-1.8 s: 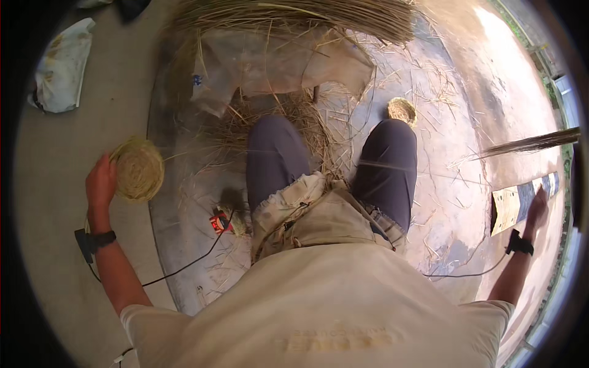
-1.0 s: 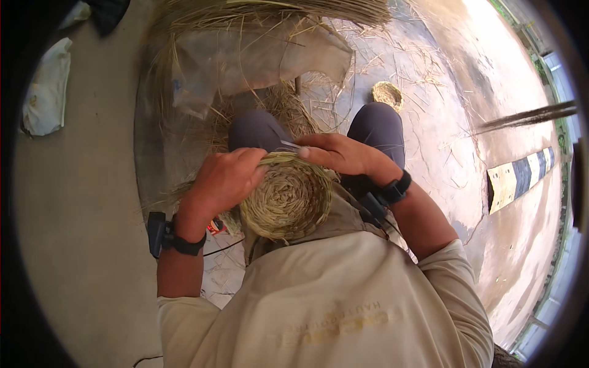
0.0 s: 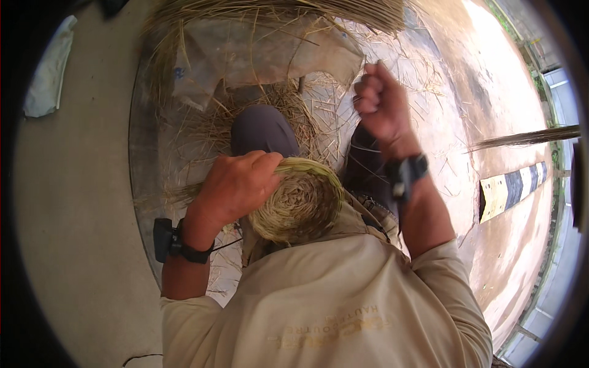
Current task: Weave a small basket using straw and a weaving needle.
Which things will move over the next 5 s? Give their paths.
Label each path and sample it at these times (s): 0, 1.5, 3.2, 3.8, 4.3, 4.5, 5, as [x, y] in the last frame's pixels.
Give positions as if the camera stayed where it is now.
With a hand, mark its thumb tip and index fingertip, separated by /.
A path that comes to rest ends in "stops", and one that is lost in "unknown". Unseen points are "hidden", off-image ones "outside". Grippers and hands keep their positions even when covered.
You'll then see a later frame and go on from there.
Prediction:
partly woven straw basket: [295, 201] [285, 192] [293, 164] [286, 160] [311, 182] [319, 178] [201, 129]
long metal weaving needle: hidden hidden [270, 168] [269, 165] [274, 128] [309, 38] [458, 115]
long thin binding strand: [350, 124] hidden hidden hidden hidden [310, 108] [379, 113]
left hand: [276, 176]/[278, 159] [256, 172]/[248, 167] [252, 156]/[246, 145] [245, 157]/[239, 143] [281, 167]/[281, 150] [288, 166]/[291, 148] [157, 121]/[155, 106]
right hand: [373, 64]/[361, 70] [337, 204]/[330, 197] [290, 190]/[290, 188] [291, 192]/[295, 194] [287, 132]/[298, 131] [297, 90]/[303, 90] [477, 131]/[464, 120]

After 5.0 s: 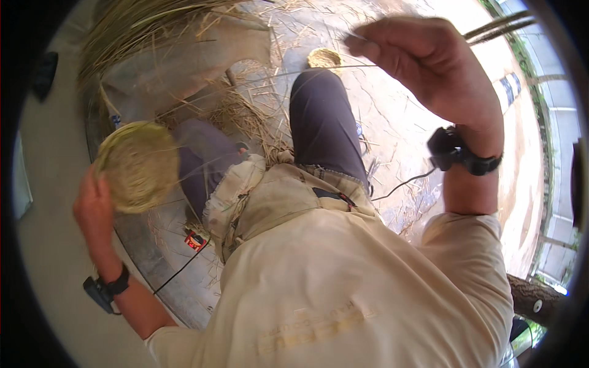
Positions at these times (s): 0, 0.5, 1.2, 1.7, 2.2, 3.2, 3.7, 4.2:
partly woven straw basket: [137, 167] [114, 211] [235, 197] [239, 198] [239, 197] [135, 219] [123, 278] [122, 233]
long metal weaving needle: [348, 35] [293, 93] [249, 150] [283, 121] [344, 40] hidden hidden hidden
long thin binding strand: [267, 78] [293, 110] [286, 129] [280, 144] [308, 138] [256, 110] hidden hidden
left hand: [98, 177]/[93, 165] [87, 218]/[82, 213] [198, 179]/[195, 165] [205, 176]/[200, 164] [205, 178]/[199, 167] [111, 218]/[107, 216] [108, 278]/[107, 281] [101, 234]/[98, 237]
right hand: [382, 41]/[363, 37] [497, 82]/[499, 81] [253, 183]/[244, 143] [295, 118]/[301, 140] [374, 27]/[363, 40] [473, 48]/[469, 36] unknown

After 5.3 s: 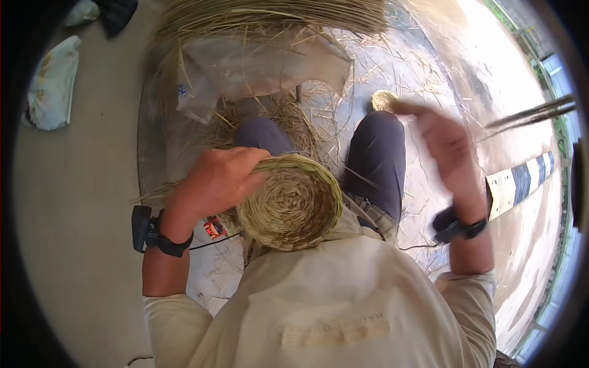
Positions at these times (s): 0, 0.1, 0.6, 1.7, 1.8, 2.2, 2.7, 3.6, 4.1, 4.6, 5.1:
partly woven straw basket: [290, 201] [299, 201] [300, 202] [305, 184] [303, 185] [294, 179] [299, 169] [300, 179] [316, 185] [203, 143] [129, 190]
long metal weaving needle: hidden [345, 145] hidden [257, 259] [259, 258] [355, 115] [289, 168] [276, 145] [320, 67] [408, 115] hidden
long thin binding strand: hidden [380, 143] hidden [355, 151] [353, 153] [346, 156] hidden hidden [315, 126] [322, 122] [313, 174]
left hand: [257, 176]/[262, 155] [270, 174]/[278, 152] [281, 173]/[295, 147] [277, 164]/[282, 147] [275, 166]/[279, 149] [262, 156]/[259, 148] [263, 150]/[256, 140] [276, 164]/[273, 147] [294, 176]/[299, 157] [171, 133]/[167, 124] [109, 190]/[106, 189]
right hand: [437, 109]/[428, 86] [352, 193]/[346, 161] [382, 96]/[353, 108] [271, 242]/[265, 234] [273, 244]/[267, 235] [361, 147]/[361, 135] [304, 187]/[300, 175] [298, 172]/[302, 175] [303, 93]/[308, 101] [427, 135]/[422, 124] [543, 185]/[542, 189]

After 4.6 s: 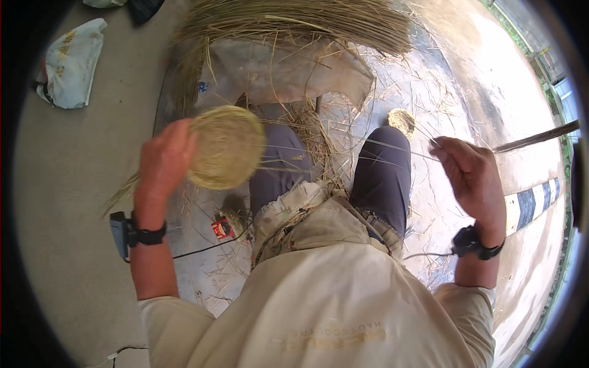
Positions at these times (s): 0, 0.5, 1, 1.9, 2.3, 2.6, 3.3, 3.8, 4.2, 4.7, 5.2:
partly woven straw basket: [224, 147] [140, 187] [263, 197] [307, 210] [309, 209] [310, 207] [309, 207] [312, 205] [310, 193] [271, 155] [311, 167]
long metal weaving needle: [424, 133] hidden hidden [328, 136] [312, 141] [318, 146] [329, 149] [300, 208] [274, 257] [463, 118] [295, 163]
long thin binding strand: [345, 136] [330, 185] hidden hidden hidden hidden [335, 167] [356, 169] [373, 171] [368, 165] [380, 178]
left hand: [192, 134]/[188, 125] [119, 184]/[116, 183] [237, 171]/[234, 159] [282, 188]/[284, 171] [287, 190]/[291, 171] [290, 188]/[291, 170] [280, 181]/[281, 171] [291, 177]/[291, 164] [285, 176]/[284, 165] [238, 142]/[231, 141] [271, 151]/[268, 141]
right hand: [440, 153]/[436, 142] [546, 203]/[546, 206] [387, 178]/[375, 176] [332, 166]/[319, 158] [315, 151]/[303, 136] [326, 164]/[318, 162] [334, 144]/[330, 165] [308, 124]/[297, 129] [284, 246]/[279, 241] [455, 137]/[461, 145] [312, 186]/[309, 177]

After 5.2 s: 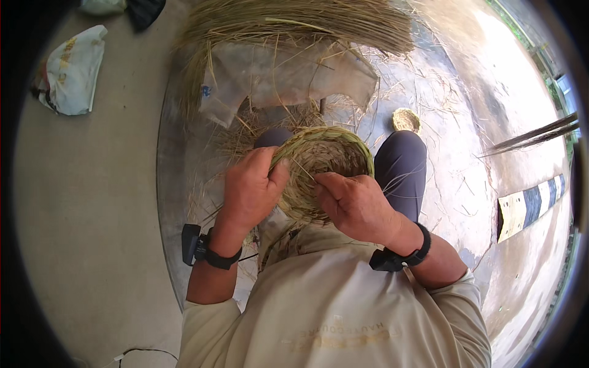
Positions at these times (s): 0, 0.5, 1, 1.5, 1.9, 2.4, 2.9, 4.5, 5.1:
partly woven straw basket: [322, 175] [331, 183] [317, 186] [335, 197] [250, 151] [194, 115] [134, 206] [315, 218] [314, 201]
long metal weaving needle: [306, 171] [305, 167] [309, 144] [340, 100] [414, 72] [469, 58] hidden [341, 167] [280, 265]
long thin binding strand: [391, 184] hidden hidden hidden [347, 170] [329, 153] [332, 192] hidden hidden
left hand: [281, 160]/[278, 149] [294, 173]/[290, 157] [303, 173]/[302, 165] [316, 182]/[311, 186] [231, 149]/[224, 138] [167, 103]/[159, 104] [115, 196]/[110, 198] [289, 186]/[290, 175] [293, 184]/[292, 168]
right hand: [323, 194]/[320, 185] [312, 185]/[311, 183] [341, 180]/[344, 178] [332, 114]/[331, 120] [423, 154]/[405, 141] [476, 68]/[475, 63] [537, 179]/[539, 182] [342, 176]/[356, 186] [284, 252]/[282, 244]

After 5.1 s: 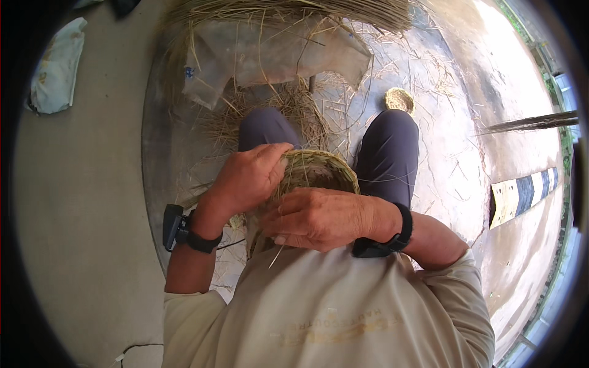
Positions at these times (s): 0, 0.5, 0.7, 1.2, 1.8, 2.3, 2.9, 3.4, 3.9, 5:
partly woven straw basket: [309, 185] [294, 173] [296, 158] [307, 169] [305, 165] [322, 186] [296, 165] [143, 153] [203, 158] [319, 198]
long metal weaving needle: [276, 257] [339, 174] [361, 143] [294, 158] [298, 152] [295, 135] hidden hidden hidden [320, 141]
long thin binding strand: hidden hidden hidden hidden hidden [336, 189] [324, 143] [313, 105] [338, 150] [320, 148]
left hand: [286, 167]/[285, 150] [264, 147]/[258, 144] [261, 134]/[255, 129] [271, 145]/[265, 136] [278, 142]/[272, 131] [298, 162]/[293, 160] [266, 146]/[264, 129] [119, 146]/[113, 148] [172, 139]/[164, 133] [299, 167]/[312, 144]
right hand: [280, 243]/[277, 234] [442, 126]/[440, 115] [391, 162]/[385, 150] [308, 178]/[315, 178] [310, 171]/[318, 179] [310, 128]/[316, 129] [412, 53]/[391, 54] [523, 142]/[523, 135] [513, 170]/[512, 164] [332, 144]/[330, 139]

